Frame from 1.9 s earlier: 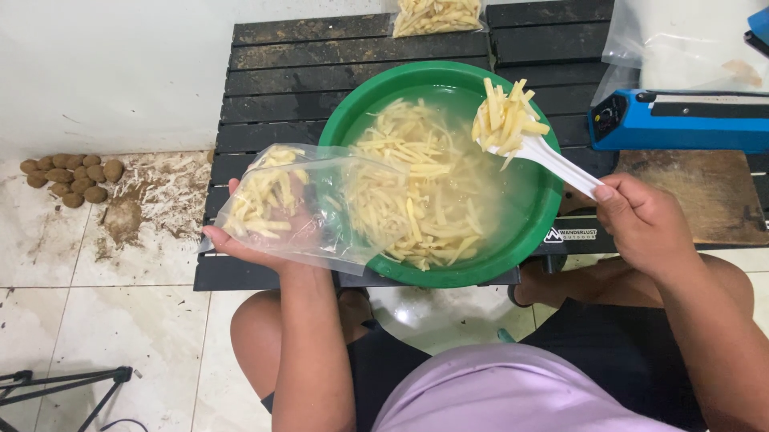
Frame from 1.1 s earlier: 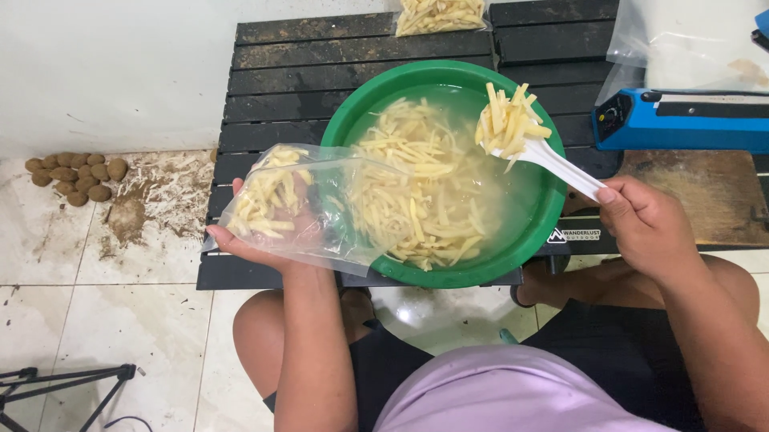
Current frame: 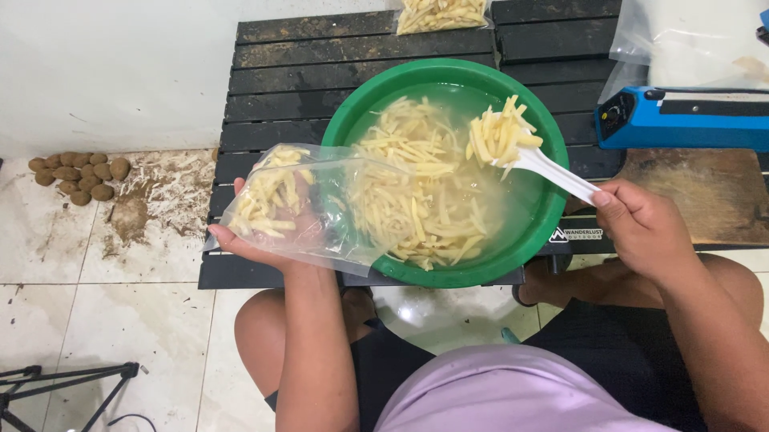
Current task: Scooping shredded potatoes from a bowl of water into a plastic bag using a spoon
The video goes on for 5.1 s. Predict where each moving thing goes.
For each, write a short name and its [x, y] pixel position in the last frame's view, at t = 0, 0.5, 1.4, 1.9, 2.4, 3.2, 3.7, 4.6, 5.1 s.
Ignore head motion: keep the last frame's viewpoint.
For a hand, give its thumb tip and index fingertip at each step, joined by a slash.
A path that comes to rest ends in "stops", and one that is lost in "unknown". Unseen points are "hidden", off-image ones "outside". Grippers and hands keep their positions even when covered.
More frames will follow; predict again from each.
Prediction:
white plastic spoon: [541, 163] [526, 167] [536, 155] [529, 165] [531, 172] [467, 242] [458, 234] [517, 174] [518, 206]
right hand: [599, 195]/[589, 207] [592, 199]/[579, 209] [604, 191]/[594, 203] [595, 197]/[585, 211] [593, 201]/[579, 191] [547, 271]/[534, 249] [520, 259]/[516, 245] [579, 204]/[581, 190] [577, 227]/[568, 212]

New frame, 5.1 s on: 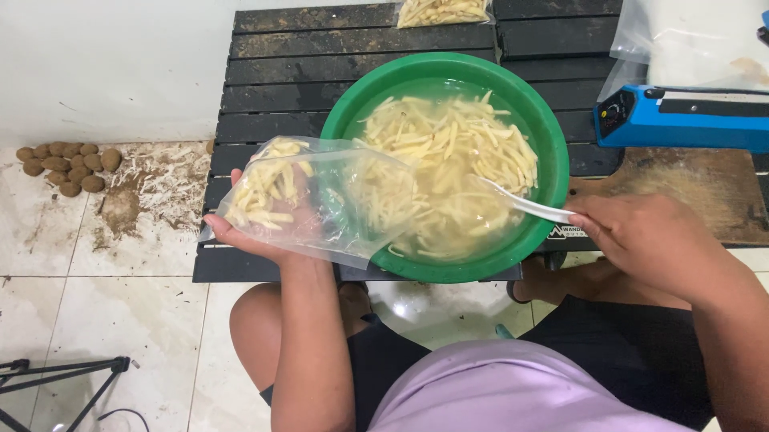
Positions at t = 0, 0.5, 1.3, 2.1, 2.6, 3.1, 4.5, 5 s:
white plastic spoon: [517, 202] [505, 217] [473, 244] [471, 251] [472, 253] [475, 247] [494, 196] [503, 178]
spoonful of potato strips: hidden hidden [432, 243] [430, 247] [430, 249] [433, 247] [450, 188] [457, 167]
right hand: [576, 224]/[566, 208] [562, 232]/[551, 229] [539, 257]/[520, 260] [541, 279]/[514, 265] [543, 283]/[514, 264] [550, 268]/[529, 257] [566, 220]/[553, 228] [577, 211]/[559, 210]

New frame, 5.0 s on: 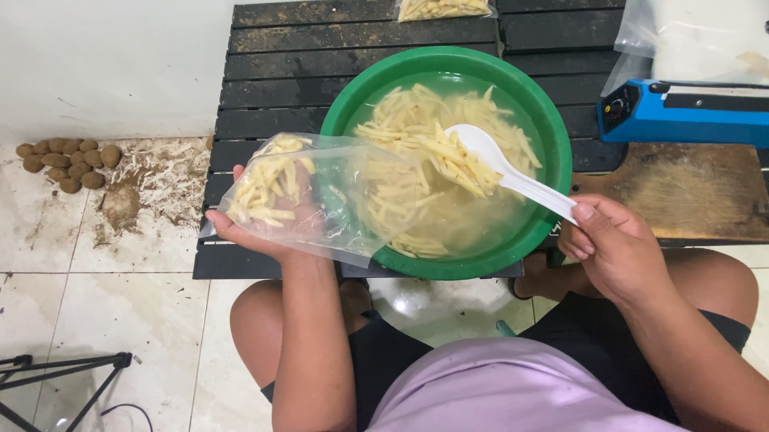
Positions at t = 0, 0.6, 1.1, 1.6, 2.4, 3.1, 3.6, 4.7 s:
white plastic spoon: [503, 174] [494, 179] [488, 178] [488, 179] [492, 178] [541, 141] [558, 129] [560, 125]
spoonful of potato strips: [458, 163] [451, 168] [445, 168] [444, 170] [450, 167] [496, 119] [514, 104] [515, 99]
right hand: [579, 208]/[560, 207] [572, 213]/[553, 212] [569, 211]/[549, 210] [569, 212]/[551, 211] [571, 209]/[553, 212] [607, 187]/[595, 185] [623, 179]/[612, 177] [626, 177]/[614, 173]

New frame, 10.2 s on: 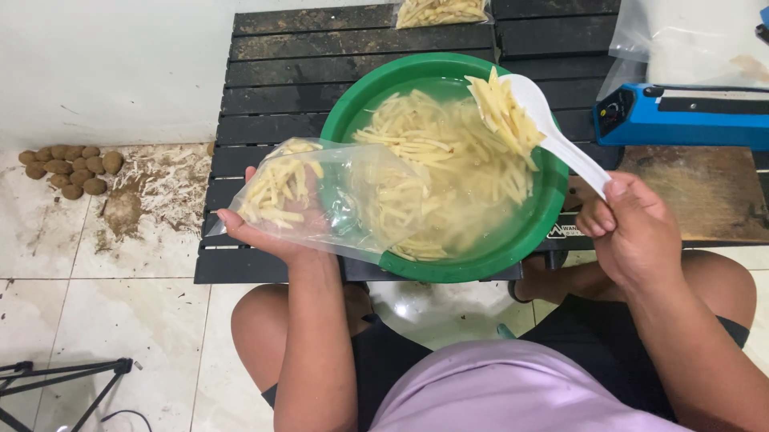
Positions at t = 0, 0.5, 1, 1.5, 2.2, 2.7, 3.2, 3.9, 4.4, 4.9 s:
white plastic spoon: [549, 136] [543, 140] [537, 146] [534, 150] [551, 133] [544, 137] [534, 140] [552, 123] stops
spoonful of potato strips: [503, 114] [501, 119] [496, 131] [493, 134] [508, 112] [500, 119] [492, 124] [510, 105] stops
right hand: [610, 183]/[601, 189] [604, 181]/[601, 194] [602, 178]/[603, 197] [600, 180]/[599, 197] [614, 175]/[609, 191] [610, 178]/[604, 194] [598, 177]/[595, 193] [617, 164]/[616, 183] [623, 163]/[622, 184] [622, 166]/[616, 187]

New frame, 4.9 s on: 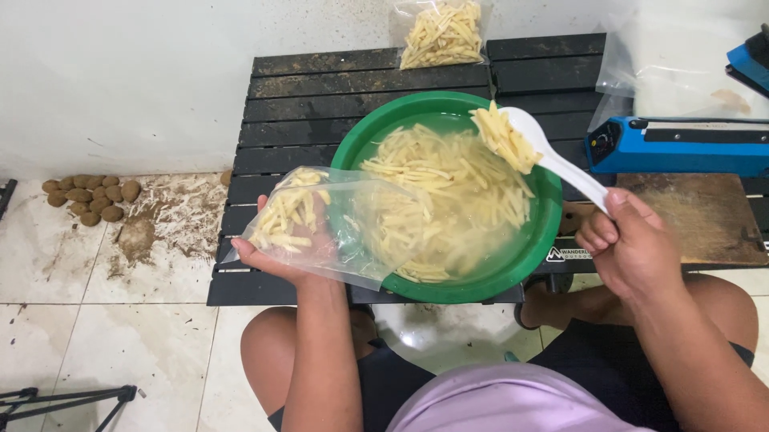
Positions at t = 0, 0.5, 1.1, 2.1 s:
white plastic spoon: [546, 156] [536, 163] [530, 176] [553, 155]
spoonful of potato strips: [505, 138] [497, 147] [492, 165] [512, 138]
right hand: [609, 192]/[605, 211] [598, 198]/[595, 217] [595, 203]/[599, 223] [613, 193]/[614, 210]

